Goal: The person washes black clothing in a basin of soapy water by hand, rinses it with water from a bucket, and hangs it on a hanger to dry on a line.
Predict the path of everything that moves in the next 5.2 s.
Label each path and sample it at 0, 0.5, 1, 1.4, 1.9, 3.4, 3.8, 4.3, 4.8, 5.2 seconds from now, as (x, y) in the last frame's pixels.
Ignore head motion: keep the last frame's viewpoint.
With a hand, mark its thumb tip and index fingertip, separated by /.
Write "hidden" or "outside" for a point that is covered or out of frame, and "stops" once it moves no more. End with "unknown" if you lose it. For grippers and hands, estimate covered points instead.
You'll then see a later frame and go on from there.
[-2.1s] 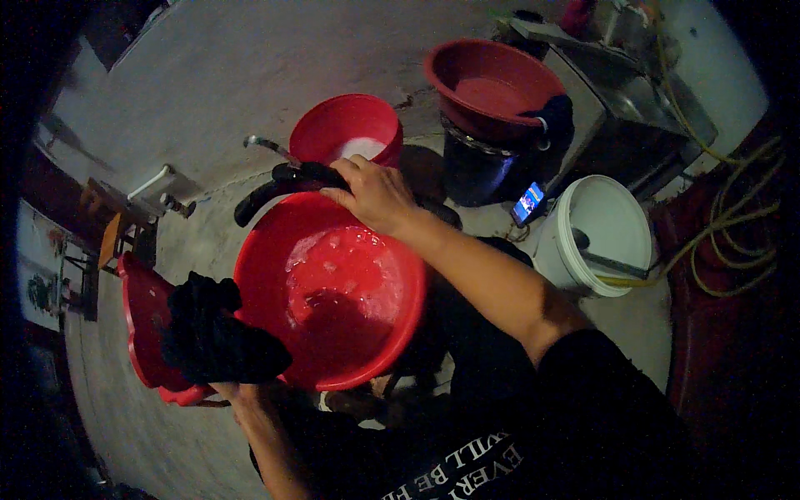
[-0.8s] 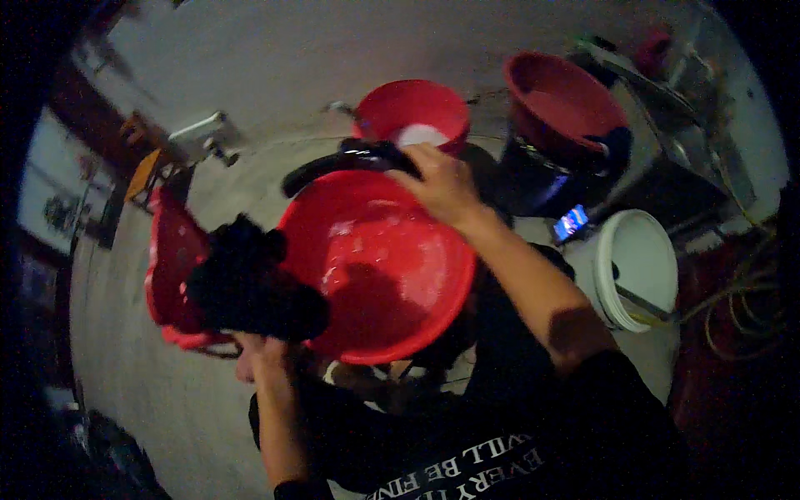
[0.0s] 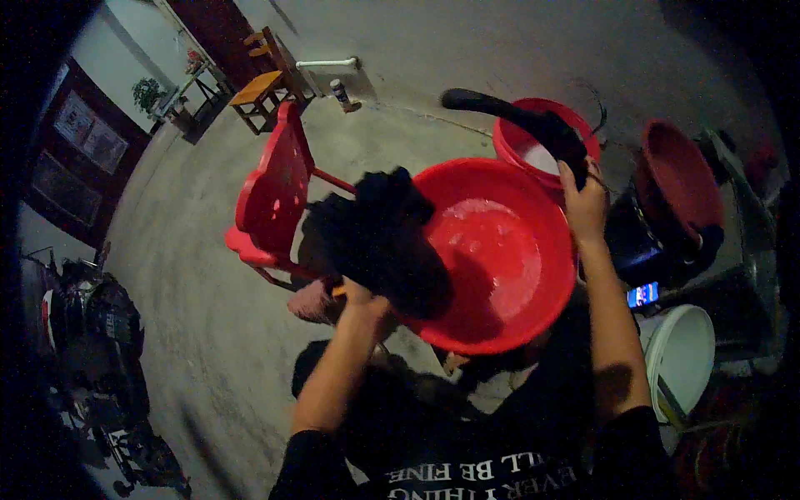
black plastic hanger with metal hook: (556, 134) (552, 169) (586, 152) outside outside hidden hidden hidden hidden hidden
black pants: (381, 244) (450, 263) (471, 267) (361, 214) (263, 171) (45, 348) hidden hidden hidden hidden
left hand: (351, 234)/(385, 221) (405, 238)/(430, 236) (412, 232)/(435, 236) (342, 212)/(367, 228) (252, 199)/(290, 216) (87, 386)/(100, 384) unknown
right hand: (562, 166)/(575, 155) (561, 193)/(567, 166) (598, 178)/(606, 171) outside/(387, 12) unknown

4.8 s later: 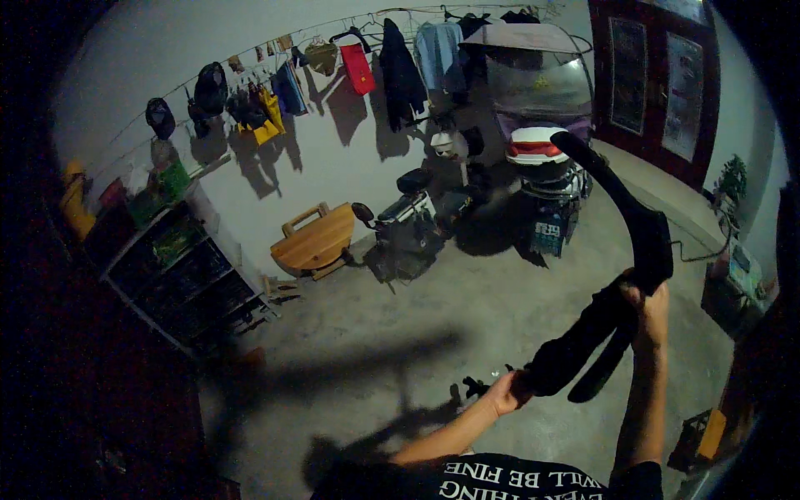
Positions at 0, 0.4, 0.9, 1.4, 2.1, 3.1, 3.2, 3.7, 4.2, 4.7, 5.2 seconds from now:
black plastic hanger with metal hook: (650, 247) (592, 225) (538, 169) (534, 109) (588, 138) (591, 224) (599, 231) (627, 263) (606, 270) (615, 265) (619, 206)
black pants: (569, 350) (524, 326) (447, 261) (480, 220) (566, 262) (525, 256) (521, 252) (501, 292) (564, 289) (562, 291) (558, 284)
left hand: (521, 370)/(528, 369) (480, 358)/(492, 352) (362, 234)/(361, 232) (396, 255)/(395, 249) (511, 294)/(509, 294) (461, 214)/(478, 205) (462, 213)/(478, 204) (476, 243)/(478, 233) (549, 260)/(547, 238) (563, 257)/(566, 225) (561, 238)/(550, 210)
right hand: (625, 289)/(631, 272) (573, 269)/(579, 255) (543, 199)/(546, 170) (527, 130)/(527, 113) (584, 159)/(591, 142) (595, 249)/(599, 230) (597, 251)/(601, 239) (633, 282)/(630, 275) (611, 291)/(610, 285) (619, 286)/(617, 272) (570, 310)/(568, 281)

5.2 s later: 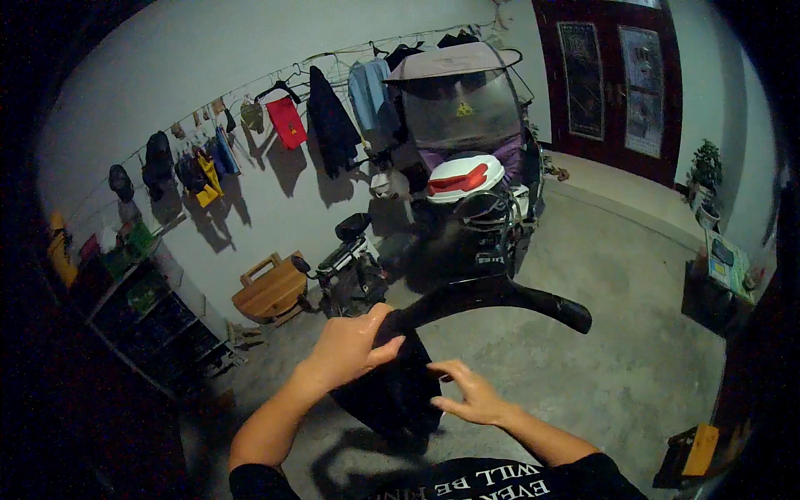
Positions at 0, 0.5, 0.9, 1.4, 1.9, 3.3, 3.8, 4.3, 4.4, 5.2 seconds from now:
black plastic hanger with metal hook: (481, 292) (395, 283) (335, 301) (293, 319) (254, 304) (201, 284) (181, 275) (187, 264) (190, 259) (210, 235)
black pants: (394, 394) (373, 392) (377, 385) (319, 369) (272, 346) (213, 300) (194, 287) (195, 280) (198, 276) (224, 249)
left hand: (398, 345)/(386, 315) (339, 347)/(327, 320) (294, 362)/(284, 336) (264, 363)/(256, 341) (231, 342)/(227, 328) (176, 306)/(173, 308) (163, 310)/(153, 305) (178, 290)/(172, 284) (178, 285)/(173, 278) (188, 273)/(186, 270)
right hand: (435, 403)/(434, 372) (446, 414)/(446, 398) (518, 355)/(513, 338) (433, 339)/(428, 318) (267, 308)/(262, 277) (244, 275)/(235, 262) (212, 264)/(207, 253) (211, 263)/(210, 255) (213, 261)/(211, 255) (225, 252)/(224, 251)

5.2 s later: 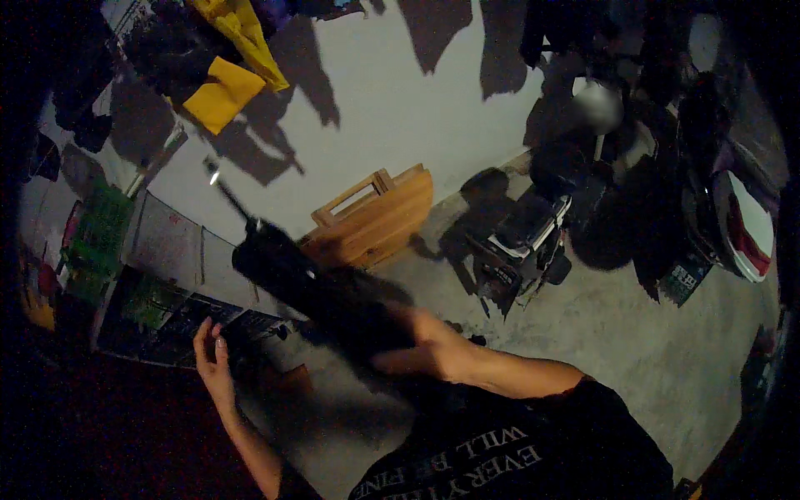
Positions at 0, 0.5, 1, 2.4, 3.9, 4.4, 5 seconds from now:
black plastic hanger with metal hook: (269, 252) (360, 122) (454, 25) outside outside hidden hidden
black pants: (356, 327) (366, 262) (425, 179) (480, 92) (491, 16) outside outside
left hand: (218, 336)/(206, 319) (299, 327)/(302, 312) (430, 235)/(414, 236) unknown
right hand: (373, 363)/(356, 326) (367, 234)/(368, 222) (464, 97)/(454, 97) (533, 36)/(518, 38) outside unknown

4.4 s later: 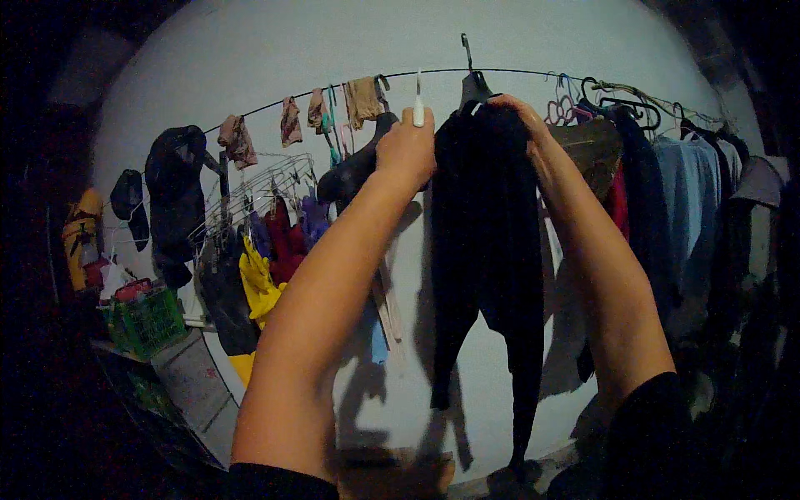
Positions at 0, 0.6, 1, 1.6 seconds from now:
black plastic hanger with metal hook: (475, 95) (483, 123) stops
black pants: (488, 244) (503, 259) stops
white curved hanger: (419, 102) (423, 104) (416, 99) (464, 431)
left hand: (422, 147)/(426, 113) (417, 113)/(417, 94) (412, 128)/(410, 99) outside/(439, 494)
right hand: (492, 100)/(483, 110) (516, 127)/(511, 141) (620, 190)/(618, 175) (507, 419)/(466, 413)

